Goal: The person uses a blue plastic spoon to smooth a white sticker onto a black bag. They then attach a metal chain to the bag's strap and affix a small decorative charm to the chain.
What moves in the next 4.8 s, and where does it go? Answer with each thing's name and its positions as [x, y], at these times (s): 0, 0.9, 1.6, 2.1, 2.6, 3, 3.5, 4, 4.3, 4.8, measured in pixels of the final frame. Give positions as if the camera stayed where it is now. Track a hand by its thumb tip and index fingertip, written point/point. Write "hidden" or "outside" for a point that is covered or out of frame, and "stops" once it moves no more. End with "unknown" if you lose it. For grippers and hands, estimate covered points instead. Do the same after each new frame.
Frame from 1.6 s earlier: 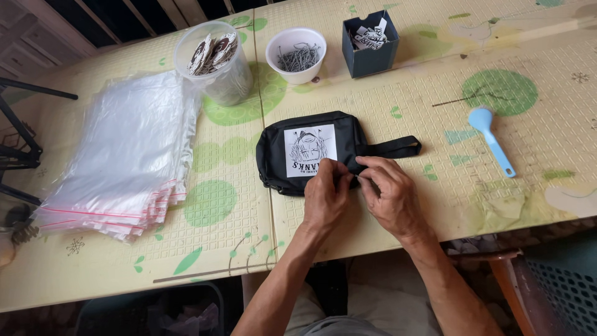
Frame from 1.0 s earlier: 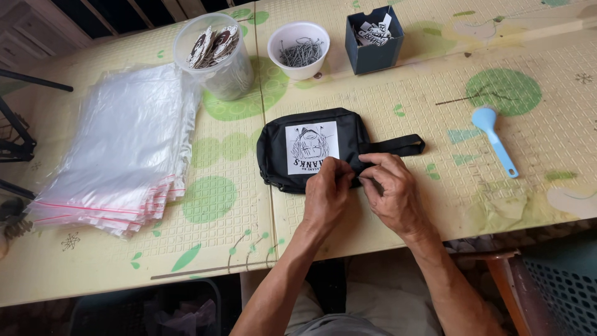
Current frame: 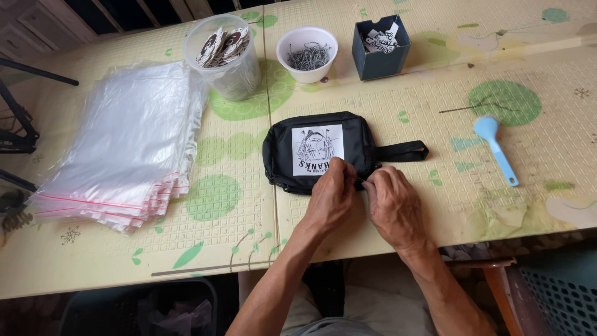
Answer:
left hand: [350, 182]/[350, 175] [348, 179]/[350, 173] [346, 177]/[346, 170] [352, 175]/[345, 168] [352, 174]/[344, 169] [343, 159]/[335, 149] [197, 51]/[196, 31] [201, 49]/[196, 39] [189, 46]/[188, 37] [165, 31]/[160, 29]
right hand: [364, 181]/[370, 187] [360, 176]/[359, 175] stops

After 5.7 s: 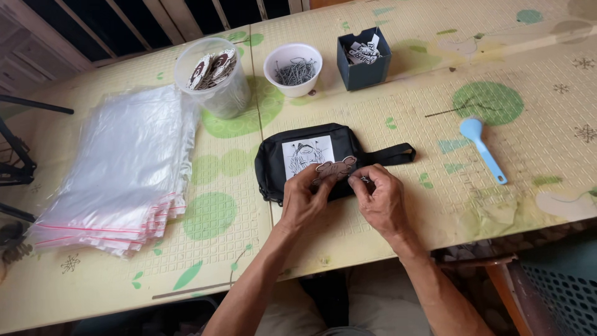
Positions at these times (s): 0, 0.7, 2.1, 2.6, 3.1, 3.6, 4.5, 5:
skull and crossbones tag: [334, 171] [341, 178] [349, 189] [349, 161] [346, 167] [344, 174] stops
thin grey chain fastener: [364, 179] hidden hidden hidden hidden [355, 186] stops
left hand: [335, 175]/[336, 169] [336, 183]/[341, 179] [348, 174]/[348, 163] [348, 181]/[356, 175] [349, 184]/[359, 166] [351, 193]/[355, 182] [347, 186]/[350, 180] [347, 188]/[347, 183]
right hand: [352, 176]/[354, 179] [355, 174]/[355, 177] [360, 175]/[353, 175] [355, 184]/[360, 179] [358, 181]/[354, 179] [357, 185]/[356, 184] [362, 191]/[361, 188] [360, 184]/[363, 181]

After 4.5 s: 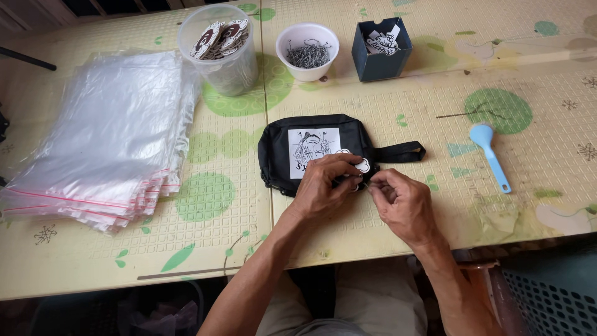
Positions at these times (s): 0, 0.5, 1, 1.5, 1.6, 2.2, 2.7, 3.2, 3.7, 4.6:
right hand: [372, 187]/[372, 183] [371, 179]/[375, 176] [372, 178]/[367, 178] [370, 186]/[362, 189] [367, 184]/[363, 187] [364, 178]/[366, 176] stops

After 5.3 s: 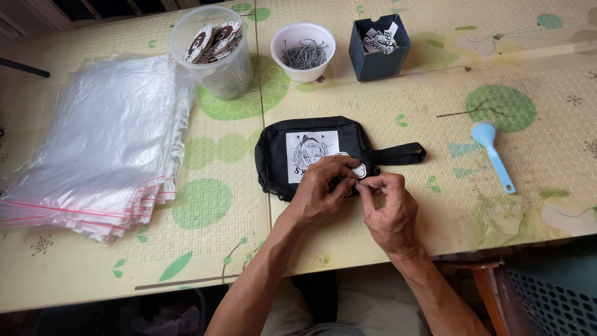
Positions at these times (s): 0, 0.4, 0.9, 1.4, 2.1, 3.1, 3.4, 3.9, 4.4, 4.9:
thin grey chain fastener: [357, 183] [361, 187] [363, 189] [362, 187] [362, 185] [364, 182] [367, 176] hidden hidden hidden
left hand: [354, 181]/[356, 179] [352, 180]/[354, 180] [351, 180]/[353, 178] [348, 183]/[348, 180] [358, 195]/[359, 181] [363, 186]/[364, 182] stops
right hand: [360, 184]/[373, 185] [366, 188]/[377, 184] [372, 197]/[369, 196] [373, 183]/[369, 185] [365, 185]/[364, 182] [366, 181]/[366, 180] [369, 182]/[367, 176] [375, 194]/[377, 183] [370, 195]/[366, 191] [369, 195]/[363, 190]

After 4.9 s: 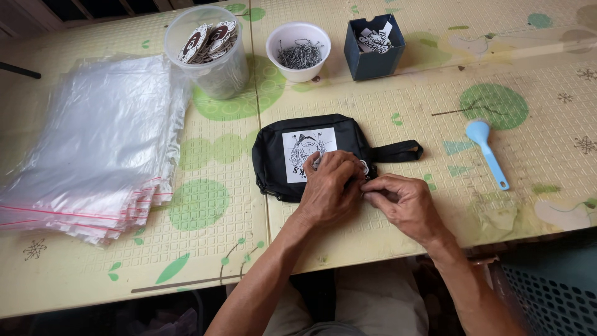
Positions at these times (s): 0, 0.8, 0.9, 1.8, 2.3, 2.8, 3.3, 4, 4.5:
right hand: [366, 194]/[360, 188] [370, 182]/[371, 181] [370, 181]/[370, 181] [371, 180]/[363, 186] [370, 181]/[361, 183] [368, 181]/[360, 179] [370, 178]/[367, 177] [369, 178]/[364, 185] [371, 178]/[368, 182]

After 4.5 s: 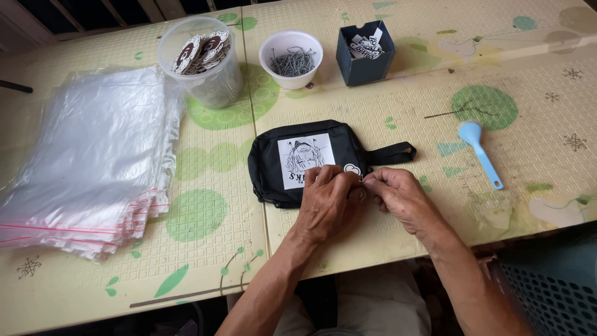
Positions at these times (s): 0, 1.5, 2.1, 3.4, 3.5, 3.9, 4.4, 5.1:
skull and crossbones tag: [352, 175] [350, 183] [351, 185] [346, 186] [346, 186] [326, 185] [330, 178] [341, 181]
thin grey chain fastener: [362, 181] [358, 183] [359, 185] [357, 189] [357, 190] [345, 185] [345, 181] [355, 195]
left hand: [356, 187]/[359, 184] [355, 188]/[353, 178] [355, 192]/[352, 176] [339, 180]/[339, 181] [342, 179]/[338, 175] [308, 165]/[299, 165] [318, 188]/[297, 170] [321, 179]/[286, 162]
right hand: [367, 181]/[364, 186] [366, 183]/[362, 188] [364, 183]/[361, 187] [363, 189]/[363, 192] [364, 190]/[363, 191] [348, 187]/[341, 175] [341, 187]/[347, 176] [349, 119]/[358, 110]

